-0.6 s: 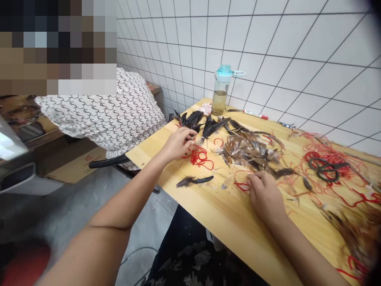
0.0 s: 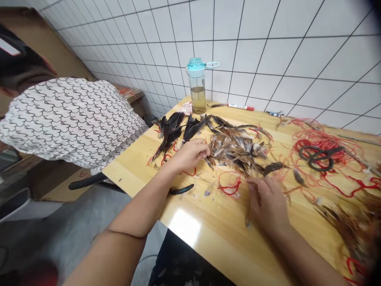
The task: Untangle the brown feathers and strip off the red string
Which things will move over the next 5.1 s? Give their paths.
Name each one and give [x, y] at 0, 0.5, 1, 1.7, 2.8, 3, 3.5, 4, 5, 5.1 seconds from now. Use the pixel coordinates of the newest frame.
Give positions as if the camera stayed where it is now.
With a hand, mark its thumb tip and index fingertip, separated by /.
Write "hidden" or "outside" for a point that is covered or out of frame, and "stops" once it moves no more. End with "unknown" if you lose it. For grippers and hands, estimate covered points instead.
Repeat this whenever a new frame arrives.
left hand: [206, 154]/[210, 157] [197, 178]/[197, 178] [228, 171]/[223, 169] [226, 178]/[223, 175] [241, 182]/[235, 176] [246, 183]/[238, 178] [234, 169]/[233, 162] [204, 158]/[210, 160] [228, 165]/[226, 157] [220, 159]/[220, 148]
right hand: [250, 188]/[244, 184] [245, 189]/[240, 185] [242, 190]/[238, 187] [243, 187]/[240, 194] [243, 187]/[238, 193] [242, 187]/[237, 192] [243, 186]/[239, 193] [246, 185]/[243, 193] [245, 185]/[240, 190] [246, 184]/[241, 190]

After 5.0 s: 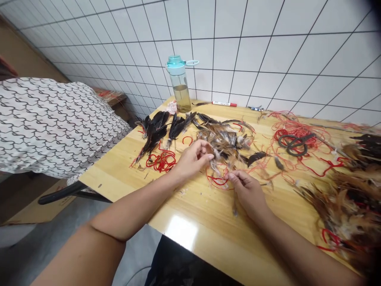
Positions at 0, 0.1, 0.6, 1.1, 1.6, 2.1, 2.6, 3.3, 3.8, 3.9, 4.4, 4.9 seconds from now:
small bunch of brown feathers: [231, 165] [232, 164] [233, 165] [232, 164] [239, 160] [237, 161] [237, 163] [235, 164] [234, 163] [235, 162] [241, 161] [239, 162]
left hand: [213, 156]/[211, 149] [205, 152]/[205, 142] [200, 153]/[206, 152] [209, 146]/[214, 148] [229, 150]/[221, 148] [225, 149]/[219, 148] [233, 171]/[237, 172] [237, 170]/[229, 168] [237, 168]/[229, 167] [237, 166]/[232, 164] [230, 183]/[233, 178] [231, 170]/[233, 174]
right hand: [229, 173]/[226, 180] [230, 173]/[227, 180] [230, 174]/[227, 180] [231, 172]/[228, 179] [238, 169]/[233, 174] [236, 170]/[232, 175] [235, 170]/[232, 176] [234, 172]/[230, 176] [231, 174]/[230, 179] [233, 172]/[230, 177] [240, 167]/[237, 173] [238, 169]/[237, 175]

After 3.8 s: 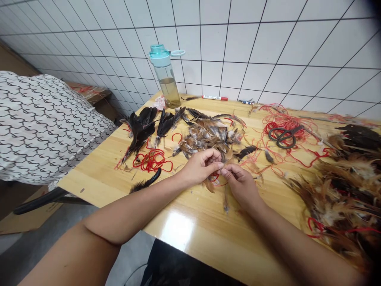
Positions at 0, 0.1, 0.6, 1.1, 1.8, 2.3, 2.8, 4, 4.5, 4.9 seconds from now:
small bunch of brown feathers: [224, 159] [225, 158] [231, 156] [229, 157] [223, 160] [224, 157] [232, 155] [223, 159] [230, 154] [227, 155]
left hand: [226, 164]/[219, 163] [226, 162]/[221, 160] [220, 179]/[224, 174] [221, 167]/[224, 170] [215, 168]/[213, 171] [216, 158]/[219, 154] [226, 177]/[225, 178] [218, 161]/[220, 155] [215, 165]/[214, 165] [220, 158]/[218, 158]
right hand: [221, 170]/[220, 175] [223, 168]/[221, 173] [230, 163]/[227, 169] [228, 164]/[227, 171] [224, 169]/[221, 172] [225, 166]/[223, 171] [231, 161]/[228, 166] [225, 167]/[222, 171] [231, 162]/[227, 166] [228, 164]/[224, 168]

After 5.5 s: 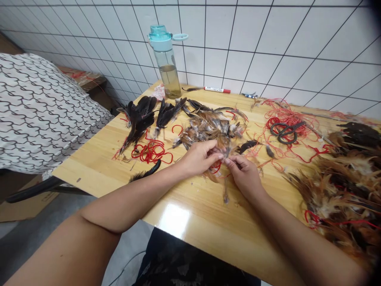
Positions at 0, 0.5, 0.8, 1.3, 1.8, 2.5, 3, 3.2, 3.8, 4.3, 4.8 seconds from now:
small bunch of brown feathers: [225, 148] [228, 148] [228, 147] [223, 147] [223, 147] [224, 147] [232, 142] [231, 142] [230, 144] [227, 151] [231, 146]
left hand: [221, 154]/[222, 153] [208, 158]/[211, 162] [216, 151]/[213, 151] [221, 157]/[221, 154] [225, 160]/[222, 157] [223, 159]/[222, 158] [190, 144]/[196, 143] [193, 144]/[196, 146] [214, 155]/[215, 152] [219, 161]/[219, 165] [215, 143]/[214, 143]

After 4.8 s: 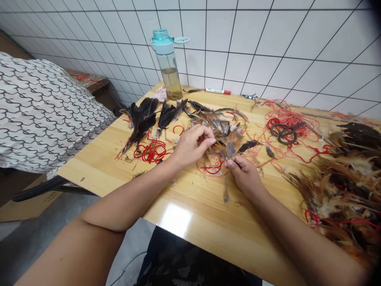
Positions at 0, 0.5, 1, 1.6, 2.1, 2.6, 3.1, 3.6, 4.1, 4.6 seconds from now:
left hand: [216, 143]/[214, 143] [224, 159]/[222, 162] [228, 162]/[219, 162] [228, 159]/[220, 161] [174, 142]/[173, 141] [187, 136]/[187, 136] [216, 160]/[217, 163] [222, 163]/[218, 166] [186, 129]/[186, 127] [180, 142]/[180, 145]

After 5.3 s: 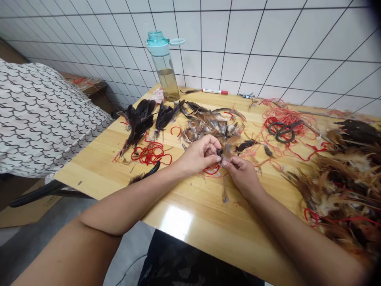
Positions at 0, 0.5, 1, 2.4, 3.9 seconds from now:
small bunch of brown feathers: [229, 149] [229, 150] [227, 146] [222, 140] [224, 147]
left hand: [221, 159]/[219, 149] [223, 160]/[218, 156] [228, 166]/[223, 162] [226, 158]/[224, 154] [228, 167]/[226, 161]
right hand: [222, 161]/[224, 168] [224, 162]/[226, 169] [221, 164]/[220, 169] [223, 162]/[221, 157] [221, 167]/[219, 175]

